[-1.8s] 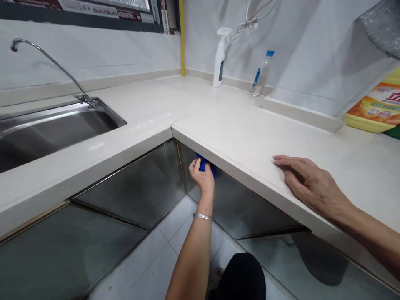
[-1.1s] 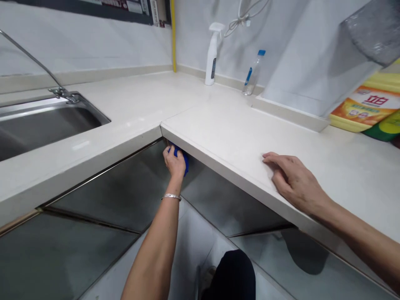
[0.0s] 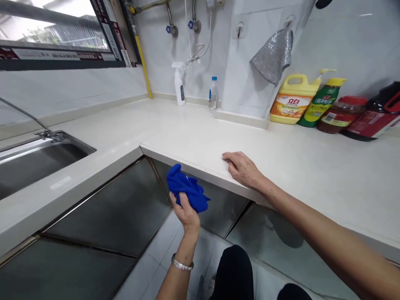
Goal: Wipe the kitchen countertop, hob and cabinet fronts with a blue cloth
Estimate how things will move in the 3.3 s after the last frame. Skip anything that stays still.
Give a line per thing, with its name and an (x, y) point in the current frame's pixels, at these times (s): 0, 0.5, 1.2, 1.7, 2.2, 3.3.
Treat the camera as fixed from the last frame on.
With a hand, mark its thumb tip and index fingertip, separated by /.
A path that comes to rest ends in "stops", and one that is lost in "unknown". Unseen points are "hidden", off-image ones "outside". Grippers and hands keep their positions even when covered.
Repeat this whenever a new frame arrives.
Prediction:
blue cloth: (187, 188) (207, 173) (148, 147) (186, 160) (237, 179) (395, 257)
left hand: (184, 195)/(182, 186) (213, 184)/(212, 171) (145, 151)/(143, 147) (190, 167)/(184, 159) (242, 188)/(239, 178) (395, 264)/(399, 252)
right hand: (231, 166)/(221, 160) (230, 165)/(222, 160) (230, 167)/(220, 160) (233, 165)/(221, 158) (289, 175)/(277, 166) outside

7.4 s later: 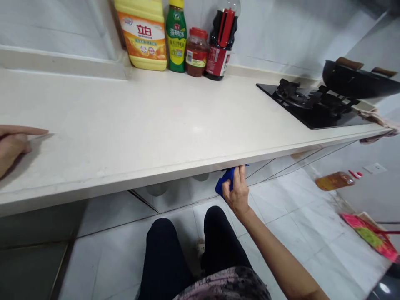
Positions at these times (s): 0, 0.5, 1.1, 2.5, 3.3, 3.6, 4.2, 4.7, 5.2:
blue cloth: (227, 181) (167, 192) (206, 189) (131, 207) (27, 222) (100, 210) (108, 213) outside (54, 223)
right hand: (229, 182)/(234, 165) (163, 204)/(161, 185) (209, 191)/(203, 176) (141, 211)/(126, 198) (48, 237)/(14, 222) (114, 216)/(87, 204) (120, 217)/(95, 203) (28, 246)/outside (74, 234)/(45, 218)

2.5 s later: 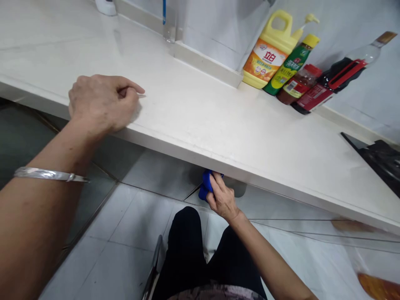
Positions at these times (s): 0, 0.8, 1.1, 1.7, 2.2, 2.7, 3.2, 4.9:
blue cloth: (208, 184) (151, 157) (188, 174) (191, 179) (136, 155) (166, 166) (150, 160) (61, 134)
left hand: (133, 90)/(139, 94) (126, 92)/(137, 95) (125, 91)/(136, 95) (128, 93)/(138, 97) (126, 96)/(137, 96) (89, 97)/(98, 90) (75, 89)/(73, 73) outside
right hand: (213, 192)/(207, 175) (156, 174)/(146, 152) (193, 184)/(183, 164) (195, 187)/(188, 167) (146, 173)/(135, 149) (173, 181)/(162, 160) (158, 176)/(146, 155) (56, 147)/(42, 121)

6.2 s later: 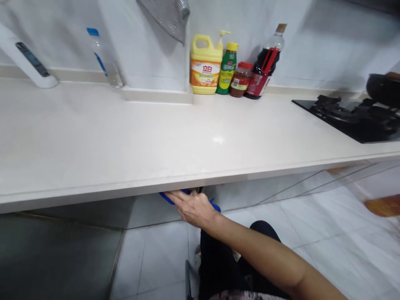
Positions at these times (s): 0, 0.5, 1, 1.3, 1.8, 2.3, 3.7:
blue cloth: (184, 197) (222, 190) (239, 186) (262, 179) (284, 171) (314, 171) (303, 172)
right hand: (182, 204)/(164, 190) (217, 196)/(196, 189) (240, 194)/(227, 180) (264, 189)/(255, 174) (290, 184)/(281, 169) (317, 180)/(309, 164) (305, 173)/(309, 167)

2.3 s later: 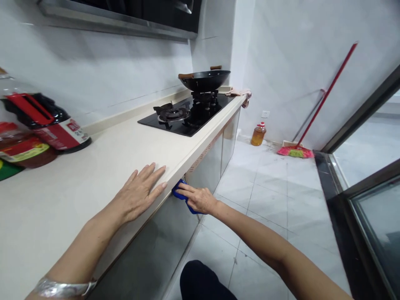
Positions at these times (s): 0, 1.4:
left hand: (165, 183)/(164, 168) (169, 176)/(171, 161)
right hand: (190, 200)/(176, 191) (185, 195)/(186, 185)

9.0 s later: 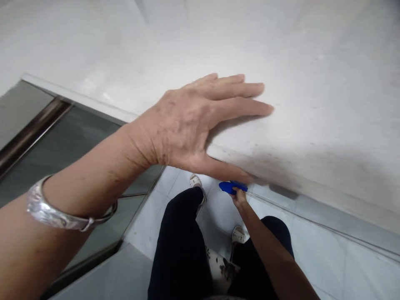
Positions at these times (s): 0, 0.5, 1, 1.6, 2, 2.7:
blue cloth: hidden hidden (225, 186) (286, 208) (249, 197) (211, 207)
left hand: (248, 179)/(265, 109) (240, 189)/(267, 113) (240, 180)/(267, 116) (182, 215)/(192, 197) (206, 236)/(211, 226) (197, 223)/(202, 215)

